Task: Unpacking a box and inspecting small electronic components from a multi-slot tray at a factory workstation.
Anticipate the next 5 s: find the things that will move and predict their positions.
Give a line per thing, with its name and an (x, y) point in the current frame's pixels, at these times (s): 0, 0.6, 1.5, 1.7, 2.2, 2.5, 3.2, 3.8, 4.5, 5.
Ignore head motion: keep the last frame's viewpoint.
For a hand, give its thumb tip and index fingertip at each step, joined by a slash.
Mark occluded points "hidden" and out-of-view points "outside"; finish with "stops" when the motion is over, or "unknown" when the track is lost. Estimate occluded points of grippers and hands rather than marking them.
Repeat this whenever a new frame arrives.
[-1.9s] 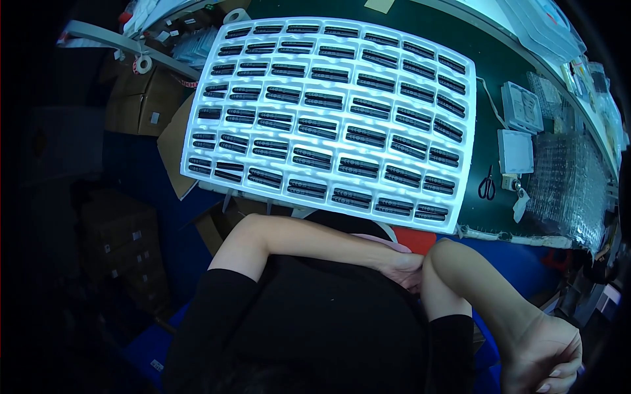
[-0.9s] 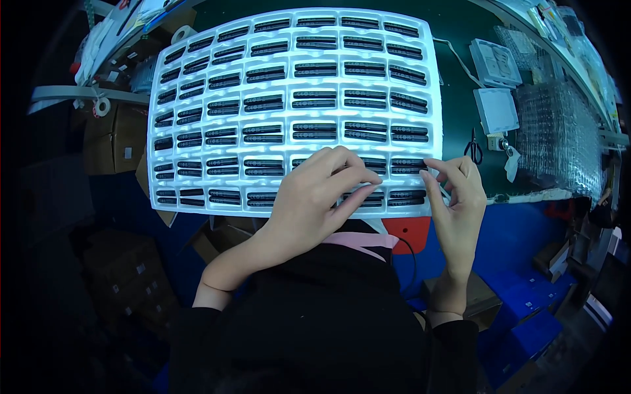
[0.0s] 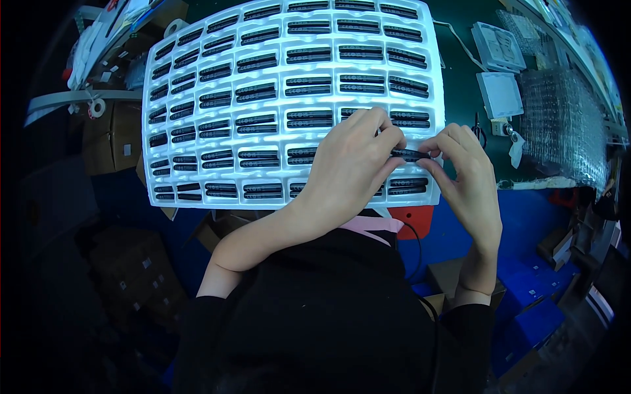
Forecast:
black cylindrical component: (410, 155) (410, 155) (410, 157) (412, 160) (404, 176) (401, 177) (398, 179) (398, 180) (401, 183) (405, 180)
left hand: (393, 158)/(395, 150) (394, 157)/(396, 149) (394, 159)/(394, 151) (391, 164)/(394, 156) (378, 190)/(382, 164) (375, 192)/(379, 167) (372, 192)/(378, 165) (372, 197)/(375, 170) (377, 197)/(381, 176) (378, 195)/(382, 175)
right hand: (424, 164)/(425, 154) (426, 163)/(430, 151) (428, 163)/(430, 152) (428, 166)/(428, 153) (414, 188)/(418, 167) (411, 189)/(420, 165) (407, 191)/(420, 164) (408, 195)/(421, 169) (426, 177)/(404, 161) (430, 175)/(401, 155)

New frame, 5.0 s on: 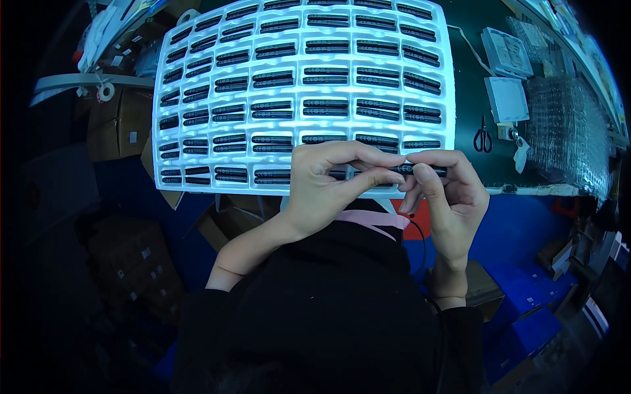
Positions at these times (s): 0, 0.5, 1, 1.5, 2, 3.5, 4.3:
black cylindrical component: (418, 170) (415, 171) (414, 168) (412, 168) (415, 169) (423, 144) (423, 144)
black cylindrical component: (422, 144) (422, 144) (422, 144) (422, 144) (422, 144) (420, 157) (415, 176)
left hand: (390, 185)/(396, 164) (391, 182)/(396, 163) (387, 177)/(391, 157) (386, 179)/(391, 160) (387, 184)/(388, 161) (390, 165)/(399, 147) (387, 185)/(396, 144)
right hand: (443, 165)/(415, 146) (446, 163)/(416, 141) (429, 179)/(420, 134) (424, 180)/(424, 137) (421, 180)/(425, 153) (439, 163)/(443, 139) (426, 185)/(442, 156)

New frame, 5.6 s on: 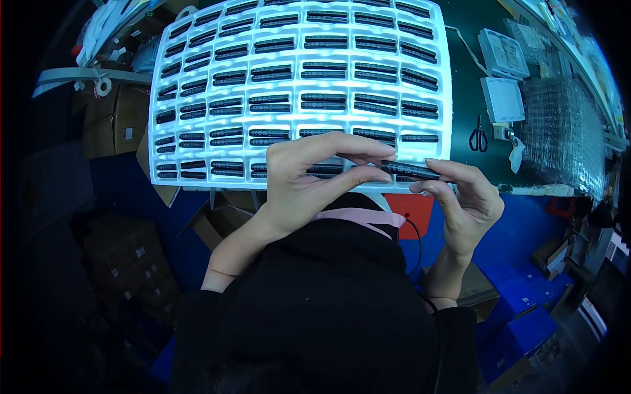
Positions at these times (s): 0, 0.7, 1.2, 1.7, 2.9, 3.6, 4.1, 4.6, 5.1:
black cylindrical component: (411, 170) (412, 171) (411, 171) (411, 173) (434, 157) (418, 148) stops
black cylindrical component: (416, 170) (416, 170) (416, 170) (416, 170) (416, 170) (416, 169) (415, 174) (423, 184) (415, 186)
left hand: (381, 182)/(385, 155) (384, 181)/(393, 156) (382, 180)/(390, 155) (383, 180)/(391, 155) (375, 167)/(383, 146) (399, 173)/(400, 167) (397, 178)/(397, 170) (392, 197)/(406, 174) (384, 196)/(397, 166)
right hand: (421, 185)/(431, 159) (420, 186)/(434, 160) (419, 187)/(437, 159) (418, 189)/(436, 161) (444, 162)/(450, 150) (428, 180)/(432, 170) (428, 184)/(436, 169) (434, 194)/(448, 175) (424, 199)/(440, 179)

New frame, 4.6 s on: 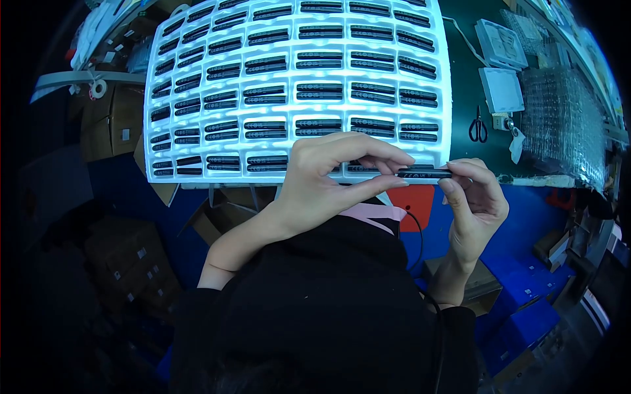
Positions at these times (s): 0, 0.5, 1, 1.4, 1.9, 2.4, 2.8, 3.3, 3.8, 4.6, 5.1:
black cylindrical component: (424, 173) (416, 175) (415, 175) (416, 176) (417, 181) (416, 181) (430, 162) (417, 156) stops
black cylindrical component: (415, 167) (415, 167) (415, 167) (415, 167) (415, 167) (415, 167) (415, 167) (415, 167) (417, 171) (417, 182) (417, 178)
right hand: (435, 184)/(450, 163) (426, 189)/(442, 167) (425, 190)/(441, 168) (426, 190)/(440, 170) (423, 195)/(438, 175) (424, 195)/(439, 176) (440, 178)/(449, 160) (434, 174)/(438, 161) (428, 181)/(436, 167) (434, 188)/(447, 170) (431, 189)/(442, 170)

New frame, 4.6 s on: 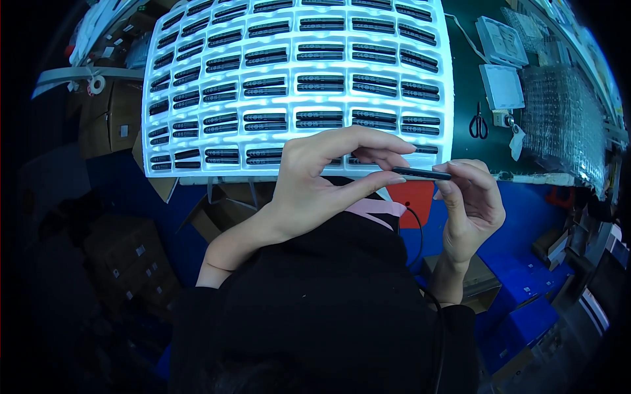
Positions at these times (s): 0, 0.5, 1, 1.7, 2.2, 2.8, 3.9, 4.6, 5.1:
black cylindrical component: (421, 173) (421, 170) (422, 171) (423, 156) (419, 158) hidden hidden hidden hidden
black cylindrical component: (375, 115) (375, 115) (375, 115) (375, 115) (375, 115) (375, 116) (386, 128) (385, 132) (389, 138)
left hand: (395, 187)/(408, 157) (389, 181)/(401, 158) (389, 181)/(398, 160) (351, 123)/(354, 111) (357, 120)/(355, 113) (353, 124)/(355, 117) (367, 155)/(370, 116) (363, 155)/(365, 113) (375, 153)/(379, 118)
right hand: (437, 181)/(450, 162) (434, 182)/(445, 163) (432, 184)/(444, 164) (438, 166)/(441, 154) (408, 136)/(406, 123) (398, 128)/(396, 117) (418, 136)/(423, 121) (416, 145)/(421, 128) (406, 157)/(418, 136)

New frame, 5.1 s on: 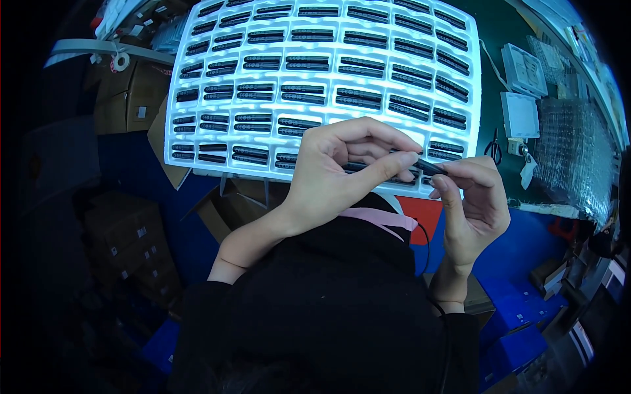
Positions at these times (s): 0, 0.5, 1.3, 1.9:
black cylindrical component: (426, 165) (423, 163) (424, 160) (404, 147)
left hand: (406, 174)/(413, 141) (398, 155)/(414, 135) (398, 150)/(412, 138) (378, 148)/(386, 139)
right hand: (432, 180)/(447, 164) (439, 178)/(451, 158) (444, 172)/(447, 153) (422, 143)/(422, 131)

